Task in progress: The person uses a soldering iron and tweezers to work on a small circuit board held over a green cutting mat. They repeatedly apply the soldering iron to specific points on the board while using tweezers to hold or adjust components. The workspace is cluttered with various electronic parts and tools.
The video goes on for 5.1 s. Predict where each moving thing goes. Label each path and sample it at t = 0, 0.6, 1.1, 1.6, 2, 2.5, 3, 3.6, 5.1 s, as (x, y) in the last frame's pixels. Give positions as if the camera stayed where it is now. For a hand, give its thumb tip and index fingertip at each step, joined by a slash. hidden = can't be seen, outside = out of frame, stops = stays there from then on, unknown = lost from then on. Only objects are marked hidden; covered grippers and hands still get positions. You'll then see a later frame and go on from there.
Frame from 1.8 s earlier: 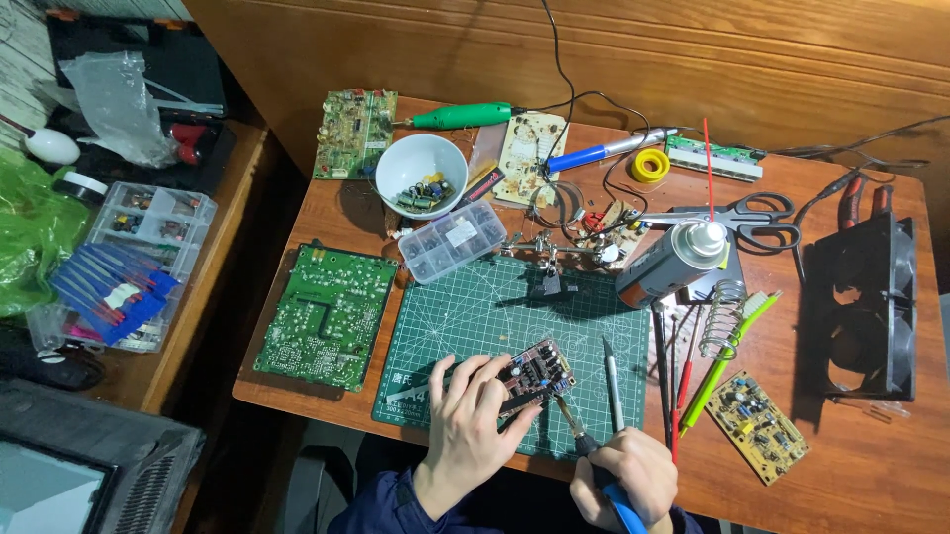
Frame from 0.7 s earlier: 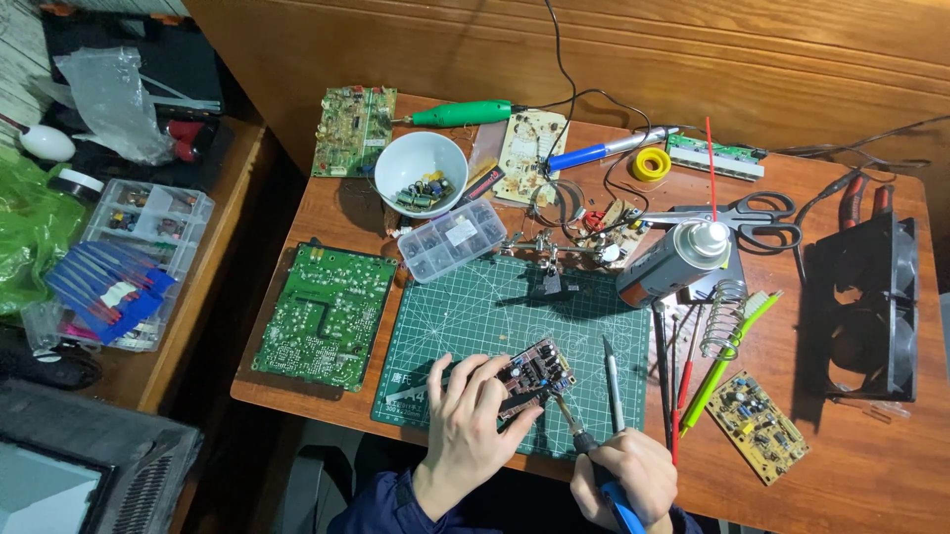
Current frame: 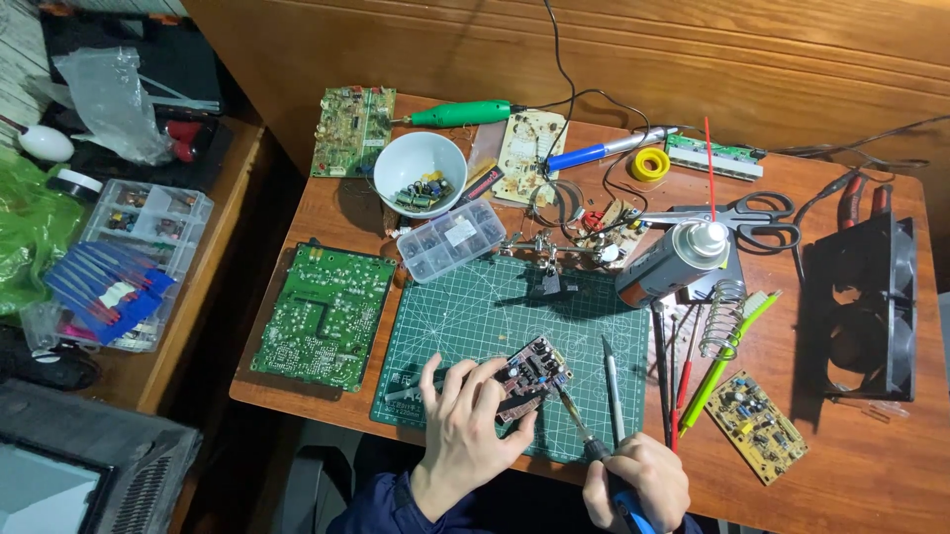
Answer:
blue and black soldering iron with display: (609, 473) (603, 473) (606, 474) (607, 474) (607, 474) (604, 471) (634, 464) stops
black tweezers: (514, 402) (513, 404) (514, 405) (513, 404) (512, 403) (512, 403) (511, 422) (535, 423) (531, 429)
left hand: (533, 410)/(496, 404) (542, 417)/(497, 409) (543, 418)/(498, 408) (543, 419)/(498, 408) (543, 420)/(498, 406) (542, 418)/(498, 408) (527, 445)/(487, 431) (533, 430)/(535, 415) (535, 429)/(534, 418)
right hand: (595, 452)/(603, 470) (581, 444)/(584, 455) (584, 442)/(590, 457) (586, 441)/(592, 458) (587, 442)/(591, 461) (589, 443)/(592, 458) (645, 470)/(655, 465) (645, 472)/(657, 467) (628, 458)/(644, 455)

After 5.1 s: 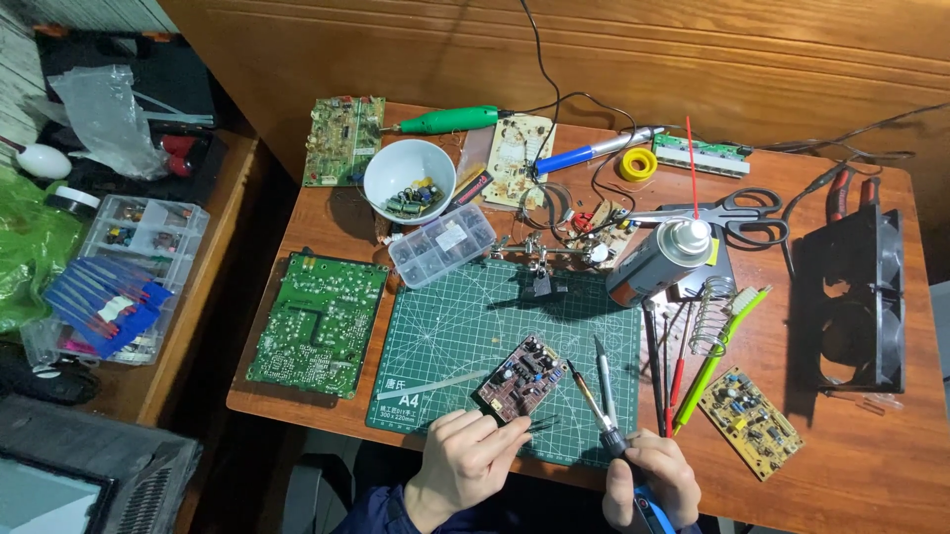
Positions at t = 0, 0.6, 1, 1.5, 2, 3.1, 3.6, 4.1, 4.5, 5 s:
blue and black soldering iron with display: (623, 461) (624, 462) (622, 460) (622, 461) (620, 458) (609, 469) stops
black tweezers: (524, 430) (526, 429) (530, 430) (508, 420) (498, 381) stops
left hand: (528, 431)/(526, 420) (528, 430)/(528, 418) (531, 431)/(529, 422) (522, 426)/(522, 412) (508, 390)/(510, 377) stops
right hand: (621, 457)/(637, 453) (621, 456)/(634, 452) (619, 454)/(631, 450) (619, 453)/(631, 449) (616, 453)/(629, 446) (596, 439)/(602, 458) (585, 439)/(595, 455) stops

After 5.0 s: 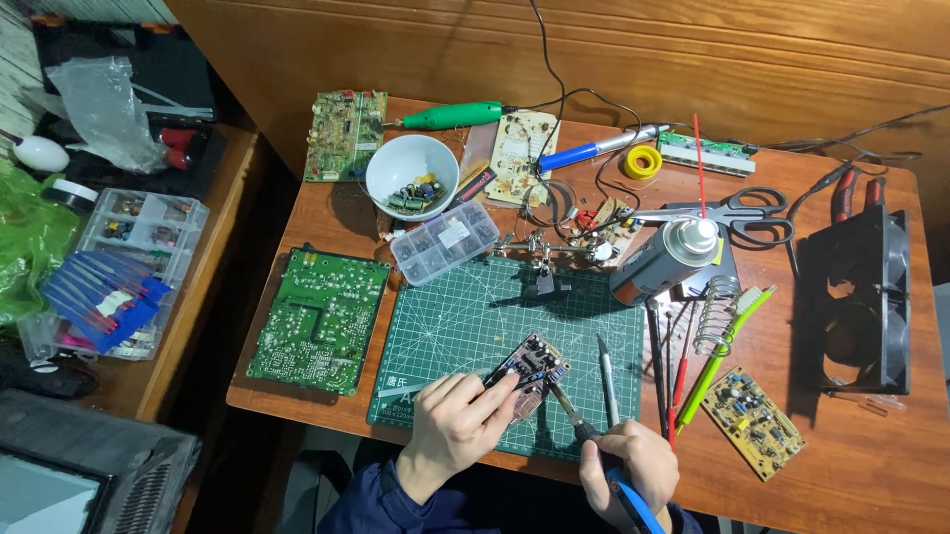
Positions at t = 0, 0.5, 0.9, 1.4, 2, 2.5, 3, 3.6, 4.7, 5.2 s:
left hand: (517, 389)/(516, 376) (516, 389)/(516, 377) (515, 391)/(517, 379) (515, 390)/(514, 378) (513, 390)/(504, 383) (513, 391)/(494, 392) (497, 388)/(492, 383) (496, 382)/(495, 375) (506, 385)/(503, 381) (505, 384)/(502, 380)

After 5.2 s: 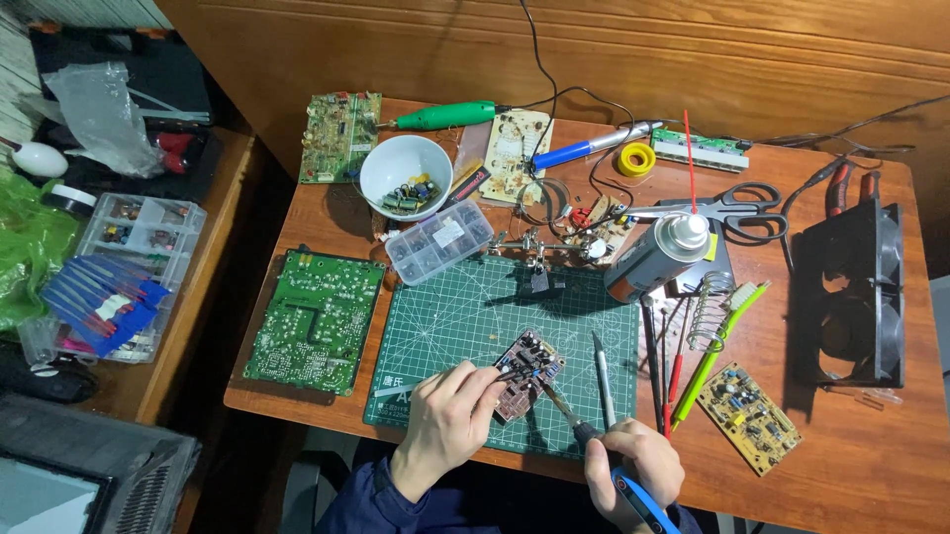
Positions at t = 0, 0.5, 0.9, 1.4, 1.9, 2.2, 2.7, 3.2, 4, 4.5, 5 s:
black tweezers: (502, 377) (500, 373) (499, 374) (495, 401) (508, 393) stops
left hand: (500, 382)/(498, 378) (499, 381)/(499, 372) (491, 382)/(494, 378) (503, 398)/(479, 397) (531, 415)/(487, 395) stops
right hand: (593, 436)/(598, 451) (624, 450)/(624, 453) (620, 438)/(618, 449) (604, 440)/(609, 469) (602, 440)/(607, 471) (597, 437)/(604, 464) stops

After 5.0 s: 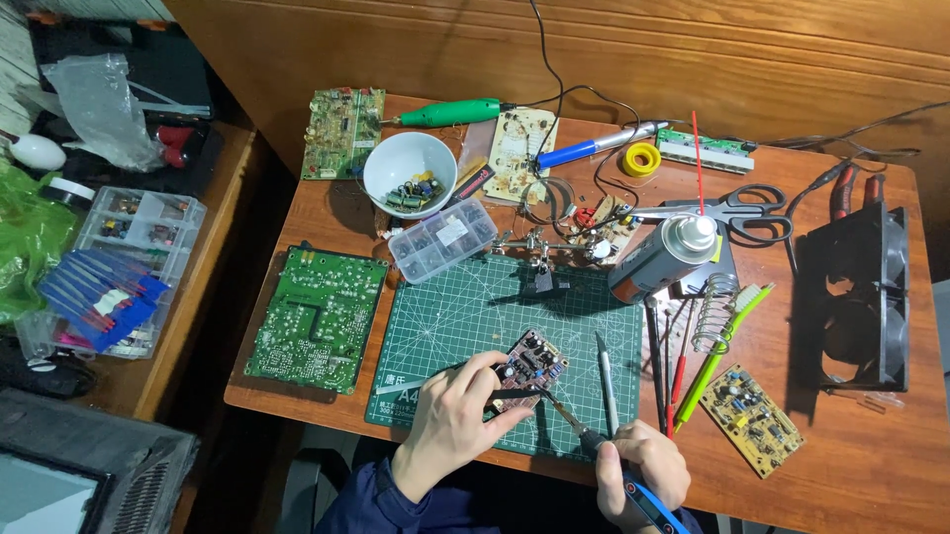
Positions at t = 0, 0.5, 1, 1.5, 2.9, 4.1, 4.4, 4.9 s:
blue and black soldering iron with display: (619, 470) (619, 472) (630, 472) (632, 465) (621, 474) (625, 454) (634, 455) (627, 464)
right hand: (605, 437)/(610, 463) (601, 438)/(609, 462) (618, 443)/(618, 464) (641, 449)/(632, 457) (610, 441)/(616, 468) (604, 438)/(629, 437) (606, 455)/(624, 437) (621, 434)/(623, 458)

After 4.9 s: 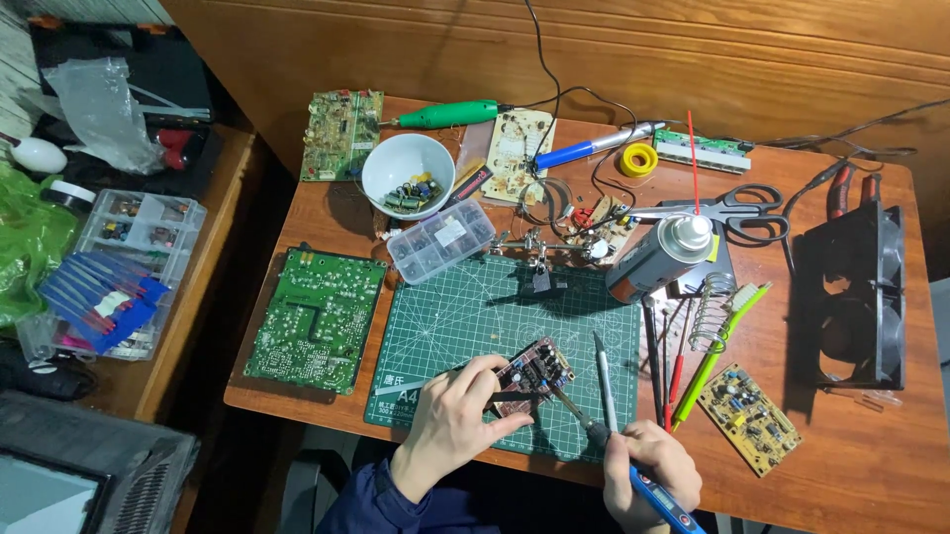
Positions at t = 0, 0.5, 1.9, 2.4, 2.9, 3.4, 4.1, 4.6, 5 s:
left hand: (532, 417)/(489, 397) (531, 416)/(488, 397) (529, 407)/(489, 398) (528, 407)/(489, 397) (534, 417)/(490, 398) (531, 413)/(488, 398) (531, 411)/(492, 394) (526, 407)/(502, 380) (524, 403)/(505, 372)
right hand: (618, 433)/(621, 457) (620, 444)/(623, 463) (595, 439)/(606, 463) (611, 446)/(616, 469) (614, 445)/(620, 469) (612, 445)/(617, 466) (610, 444)/(616, 464) (605, 440)/(611, 462) (602, 439)/(609, 460)

